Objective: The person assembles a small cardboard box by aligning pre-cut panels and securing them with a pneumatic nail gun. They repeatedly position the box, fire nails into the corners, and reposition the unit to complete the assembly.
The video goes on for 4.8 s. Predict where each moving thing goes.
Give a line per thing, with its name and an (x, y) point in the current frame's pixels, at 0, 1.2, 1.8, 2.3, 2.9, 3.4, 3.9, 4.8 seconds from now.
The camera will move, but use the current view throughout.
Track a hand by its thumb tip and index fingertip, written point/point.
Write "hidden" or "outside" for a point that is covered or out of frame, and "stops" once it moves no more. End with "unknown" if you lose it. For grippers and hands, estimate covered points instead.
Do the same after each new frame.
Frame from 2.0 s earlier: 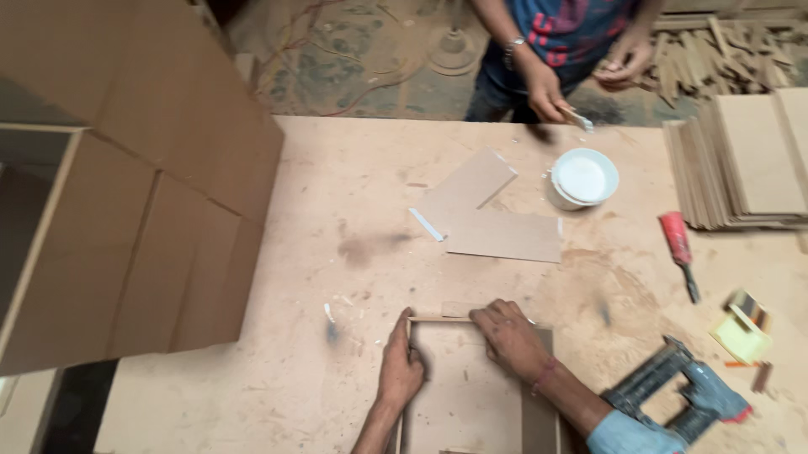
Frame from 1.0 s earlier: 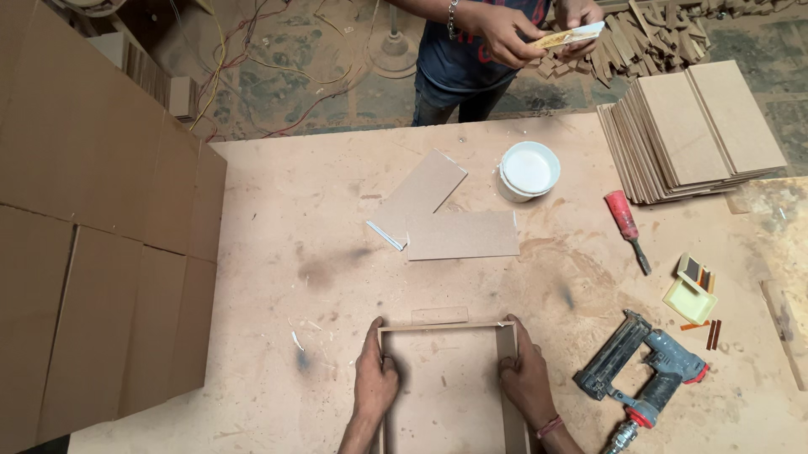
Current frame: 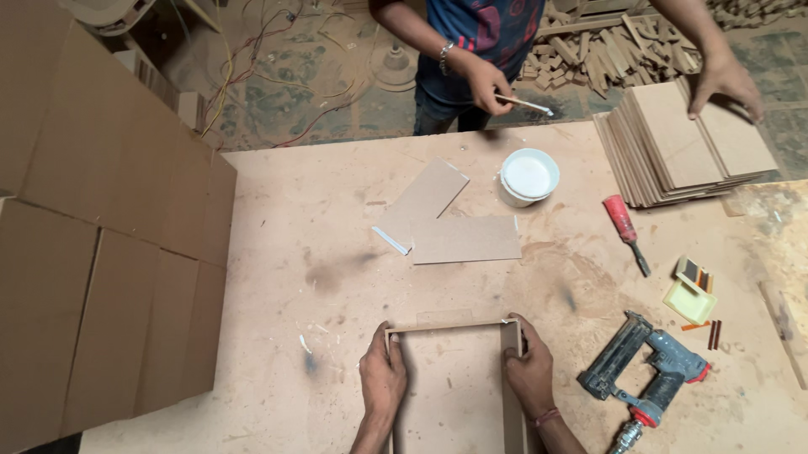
fiberboard panel with glued ends: (466, 240) (466, 240) (466, 240) (466, 240) (466, 240) (467, 241) (535, 268) outside
left hand: (392, 339)/(383, 322) (387, 364)/(389, 319) (385, 365)/(385, 323) (387, 383)/(380, 327) (388, 379)/(383, 321) (383, 364)/(356, 337) (325, 375)/(315, 355) outside/(411, 450)
right hand: (512, 353)/(512, 315) (509, 351)/(508, 314) (509, 350)/(507, 312) (511, 369)/(511, 316) (512, 366)/(514, 319) (479, 264)/(488, 215) (527, 297)/(539, 232) outside

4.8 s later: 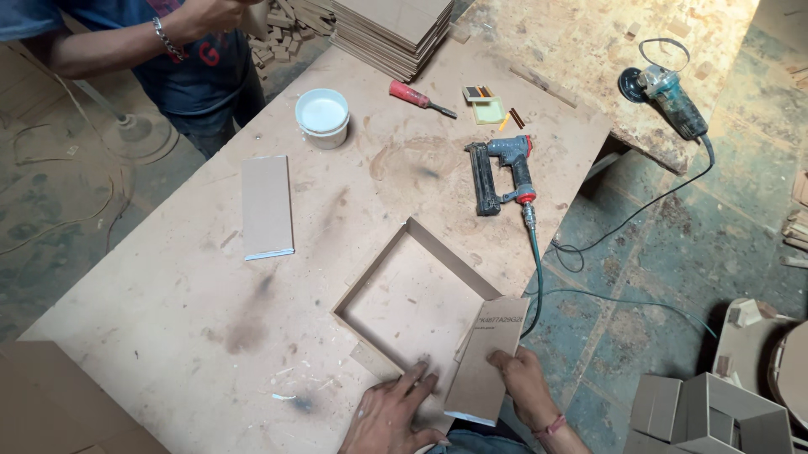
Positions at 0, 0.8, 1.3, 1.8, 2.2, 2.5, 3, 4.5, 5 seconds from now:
open brown fiberboard box frame: (419, 306) (414, 298) (411, 294) (413, 294) (415, 307) (413, 303) (424, 299) (440, 312) (434, 308)
fiberboard panel with glued ends: (487, 359) (461, 309) (470, 337) (470, 336) (471, 342) (469, 340) (483, 339) (490, 368) (489, 362)
gray and red pneumatic nail gun: (501, 170) (501, 170) (501, 170) (501, 170) (501, 170) (501, 170) (501, 170) (528, 170) (590, 252)
right hand: (492, 358)/(484, 356) (461, 328)/(467, 324) (480, 328)/(481, 333) (474, 330)/(481, 340) (465, 339)/(475, 348) (457, 337)/(466, 349) (514, 305)/(511, 303) (524, 195)/(533, 183) (569, 271)/(559, 271)

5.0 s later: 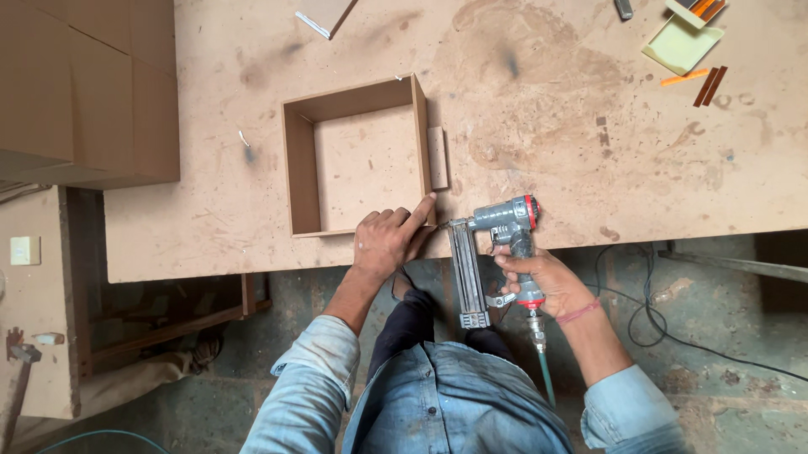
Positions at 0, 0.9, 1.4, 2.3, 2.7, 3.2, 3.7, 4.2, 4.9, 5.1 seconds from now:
gray and red pneumatic nail gun: (495, 252) (494, 252) (493, 254) (497, 258) (494, 257) (463, 282) (459, 282) (457, 282) (452, 286) (451, 287)
left hand: (430, 228)/(431, 194) (427, 230)/(430, 193) (424, 230)/(430, 193) (418, 228)/(431, 193) (402, 243)/(402, 222) (442, 273)/(442, 276) (438, 270)/(437, 269) (437, 271)/(437, 270) (429, 275)/(429, 266) (427, 279)/(424, 266)
right hand: (501, 262)/(498, 254) (499, 271)/(496, 255) (499, 275)/(494, 258) (501, 277)/(497, 256) (491, 278)/(489, 241) (483, 330)/(467, 274) (490, 331)/(467, 272) (484, 329)/(467, 273) (482, 334)/(466, 278) (485, 337)/(464, 275)

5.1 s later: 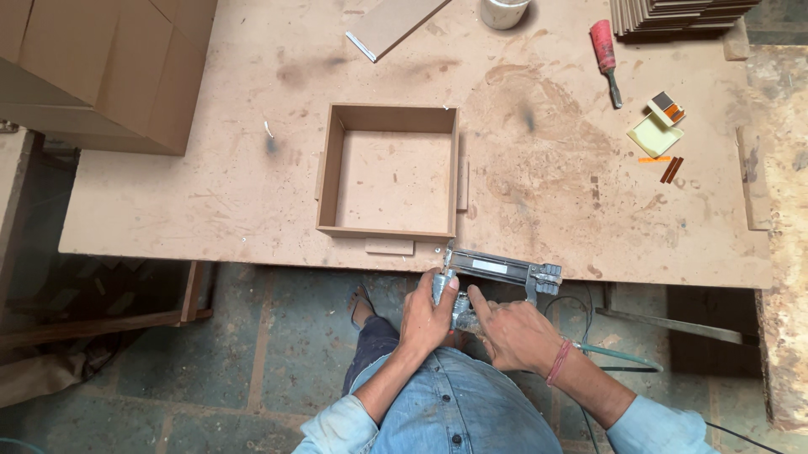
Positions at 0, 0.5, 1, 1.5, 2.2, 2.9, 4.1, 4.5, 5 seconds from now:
open brown fiberboard box frame: (389, 172) (389, 172) (386, 173) (388, 189) (389, 175) (406, 137) (409, 129) (406, 134) (402, 132)
gray and red pneumatic nail gun: (486, 285) (488, 286) (493, 289) (510, 229) (517, 164) (497, 176) (499, 192) (518, 161) (493, 82)
left hand: (454, 280)/(442, 272) (455, 281)/(444, 274) (430, 260)/(431, 241) (429, 255)/(438, 242) (459, 120)/(449, 127) (456, 132)/(450, 140) (452, 119)/(439, 122) (452, 128)/(434, 127) (474, 142)/(421, 134)
right hand: (492, 343)/(480, 284) (493, 346)/(482, 286) (510, 329)/(516, 262) (517, 259)/(530, 215) (520, 162)/(512, 167) (501, 179)/(494, 181) (508, 196)/(501, 200) (525, 163)/(526, 173) (501, 79)/(494, 81)

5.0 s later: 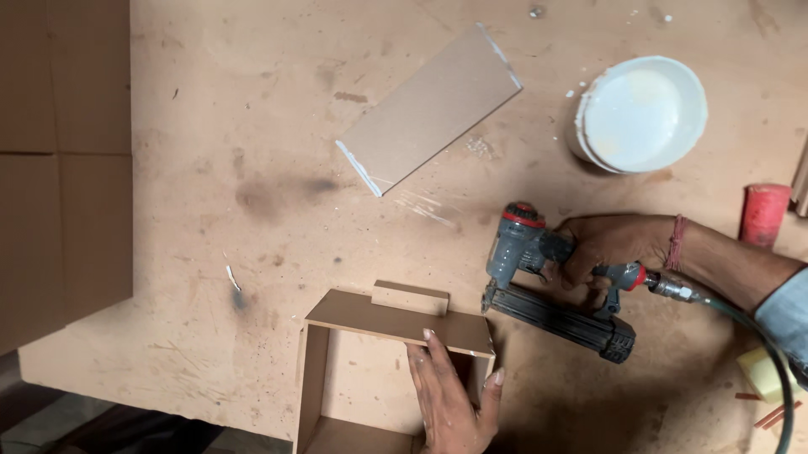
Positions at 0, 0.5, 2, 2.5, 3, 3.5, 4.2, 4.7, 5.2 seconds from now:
open brown fiberboard box frame: (391, 378) (395, 374) (396, 381) (386, 396) (368, 408) (343, 382) (429, 329) (428, 330) (420, 331)
gray and red pneumatic nail gun: (555, 284) (546, 272) (563, 298) (575, 286) (588, 327) (580, 294) (385, 246) (379, 243) (401, 253)
left hand: (497, 375)/(425, 335) (503, 369)/(432, 333) (504, 377)/(435, 336) (489, 383)/(421, 337) (314, 325)/(315, 287) (309, 330)/(294, 292) (375, 344)/(375, 317) (375, 335)/(372, 314) (374, 333)/(372, 320)
right hand: (571, 287)/(559, 281) (562, 279)/(549, 276) (597, 308)/(578, 297) (601, 319)/(589, 286) (596, 362)/(609, 341) (586, 326)/(589, 300) (388, 253)/(390, 243) (381, 251)/(382, 242) (405, 257)/(413, 237)

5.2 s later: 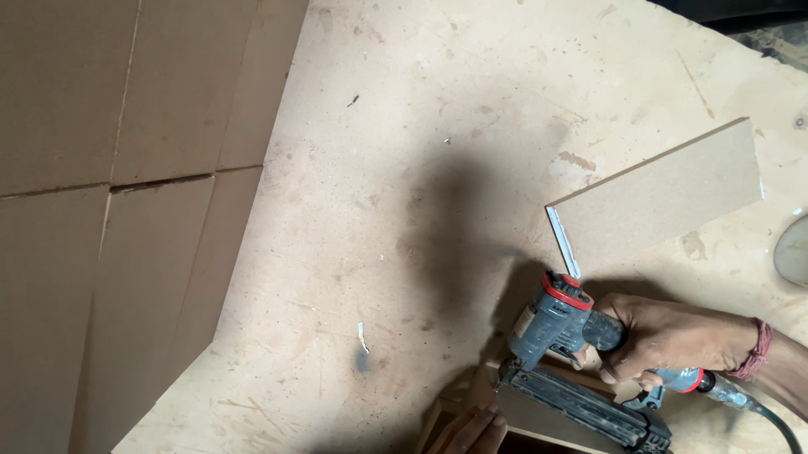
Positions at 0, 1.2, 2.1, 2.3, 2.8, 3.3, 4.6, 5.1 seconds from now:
open brown fiberboard box frame: (543, 435) (535, 435) outside outside outside outside outside outside
gray and red pneumatic nail gun: (583, 363) (609, 372) outside (348, 426) (361, 394) (358, 404) outside outside
left hand: (495, 426)/(491, 407) (481, 426)/(477, 416) (318, 429)/(289, 426) (303, 361)/(335, 362) (331, 335)/(367, 330) (329, 334)/(364, 337) (326, 397)/(354, 376) outside
right hand: (608, 379)/(591, 344) (644, 405)/(612, 370) outside outside/(363, 422) (287, 405)/(362, 392) (283, 414)/(361, 401) outside outside

